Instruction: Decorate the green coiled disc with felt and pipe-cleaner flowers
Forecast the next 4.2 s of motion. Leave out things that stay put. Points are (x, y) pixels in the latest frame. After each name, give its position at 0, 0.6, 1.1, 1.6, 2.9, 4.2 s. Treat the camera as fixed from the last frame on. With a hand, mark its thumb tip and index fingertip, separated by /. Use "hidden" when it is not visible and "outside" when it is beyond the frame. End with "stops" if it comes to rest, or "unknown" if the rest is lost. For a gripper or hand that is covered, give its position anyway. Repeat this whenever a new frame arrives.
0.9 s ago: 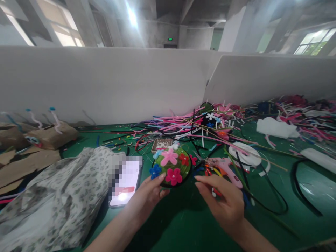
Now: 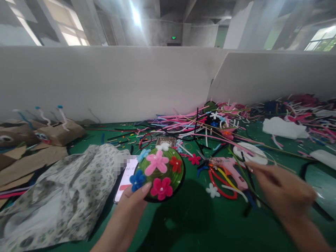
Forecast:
green coiled disc with flowers: (160, 174) (168, 178) (173, 184) (156, 181) (165, 178) (165, 186)
left hand: (151, 180)/(155, 167) (158, 184)/(161, 169) (169, 192)/(170, 192) (147, 188)/(150, 182) (158, 184)/(161, 175) (161, 180)/(162, 167)
right hand: (250, 169)/(247, 167) (208, 186)/(201, 185) (191, 178)/(189, 176) (215, 161)/(220, 163) (190, 173)/(190, 190) (184, 170)/(187, 175)

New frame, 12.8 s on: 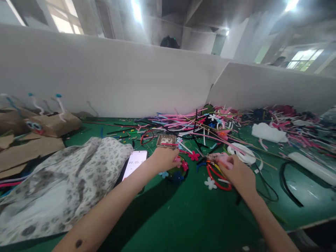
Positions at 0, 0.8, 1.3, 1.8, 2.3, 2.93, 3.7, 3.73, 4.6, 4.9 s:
green coiled disc with flowers: (175, 170) (176, 172) (175, 173) (176, 175) (178, 176) (177, 176) stops
pink hot glue gun: (223, 161) (210, 169) (212, 168) (217, 159) stops
right hand: (221, 163)/(229, 163) (211, 176)/(214, 176) (213, 177)/(218, 180) (211, 156)/(215, 158) (168, 142)/(169, 138) (181, 151)/(182, 153) (190, 176)/(183, 171) (191, 176)/(183, 171) (191, 180)/(183, 173) (192, 181)/(183, 173)

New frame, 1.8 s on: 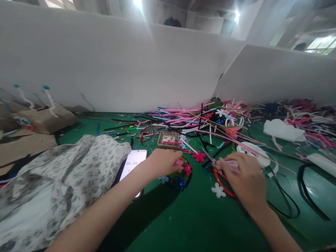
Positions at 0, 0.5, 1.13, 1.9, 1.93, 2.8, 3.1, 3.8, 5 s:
green coiled disc with flowers: (177, 174) (180, 175) (179, 175) (178, 173) (177, 173) (176, 175) (176, 174) (174, 175) (171, 194)
left hand: (182, 165)/(177, 163) (179, 168)/(175, 164) (180, 167)/(176, 163) (181, 169)/(175, 164) (181, 169)/(175, 164) (182, 168)/(174, 164) (181, 167)/(174, 164) (183, 168)/(173, 164) (172, 165)/(166, 167)
right hand: (221, 160)/(225, 161) (169, 140)/(170, 136) (185, 153)/(185, 154) (195, 182)/(187, 176) (196, 182)/(187, 176) (196, 187)/(186, 177) (197, 187)/(187, 178) (200, 188)/(190, 179) (178, 188)/(169, 177)

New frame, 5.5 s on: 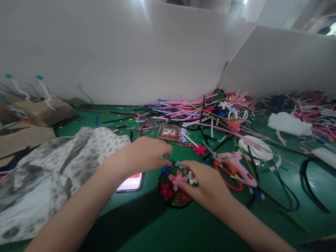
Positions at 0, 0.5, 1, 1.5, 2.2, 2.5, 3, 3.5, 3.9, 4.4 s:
pink hot glue gun: (236, 163) (234, 161) (221, 155) (211, 160) (210, 160) (210, 160) (210, 158) (209, 153) (213, 156) (213, 156)
left hand: (169, 162)/(167, 161) (185, 187)/(171, 180) (184, 185)/(172, 180) (182, 184)/(172, 179) (182, 183)/(173, 180) (181, 181)/(174, 180) (181, 181)/(173, 180) (181, 183)/(172, 181) (182, 184)/(173, 181) (179, 188)/(170, 185)
right hand: (178, 178)/(181, 165) (231, 165)/(239, 164) (225, 162)/(226, 151) (216, 166)/(213, 158) (217, 165)/(213, 160) (217, 166)/(213, 160) (215, 164)/(214, 155) (208, 153)/(207, 150) (173, 132)/(173, 133) (180, 139)/(181, 141)

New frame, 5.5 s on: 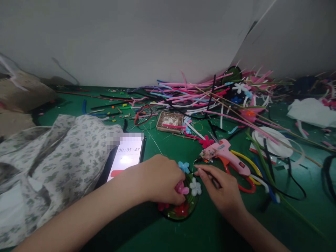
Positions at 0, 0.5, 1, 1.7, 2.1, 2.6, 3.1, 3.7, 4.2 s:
right hand: (201, 171)/(195, 168) (203, 174)/(196, 163) (205, 171)/(201, 157) (231, 190)/(216, 174) (219, 197)/(202, 180) (204, 191)/(192, 172) (233, 217)/(216, 199) (212, 202)/(199, 184) outside/(221, 244)

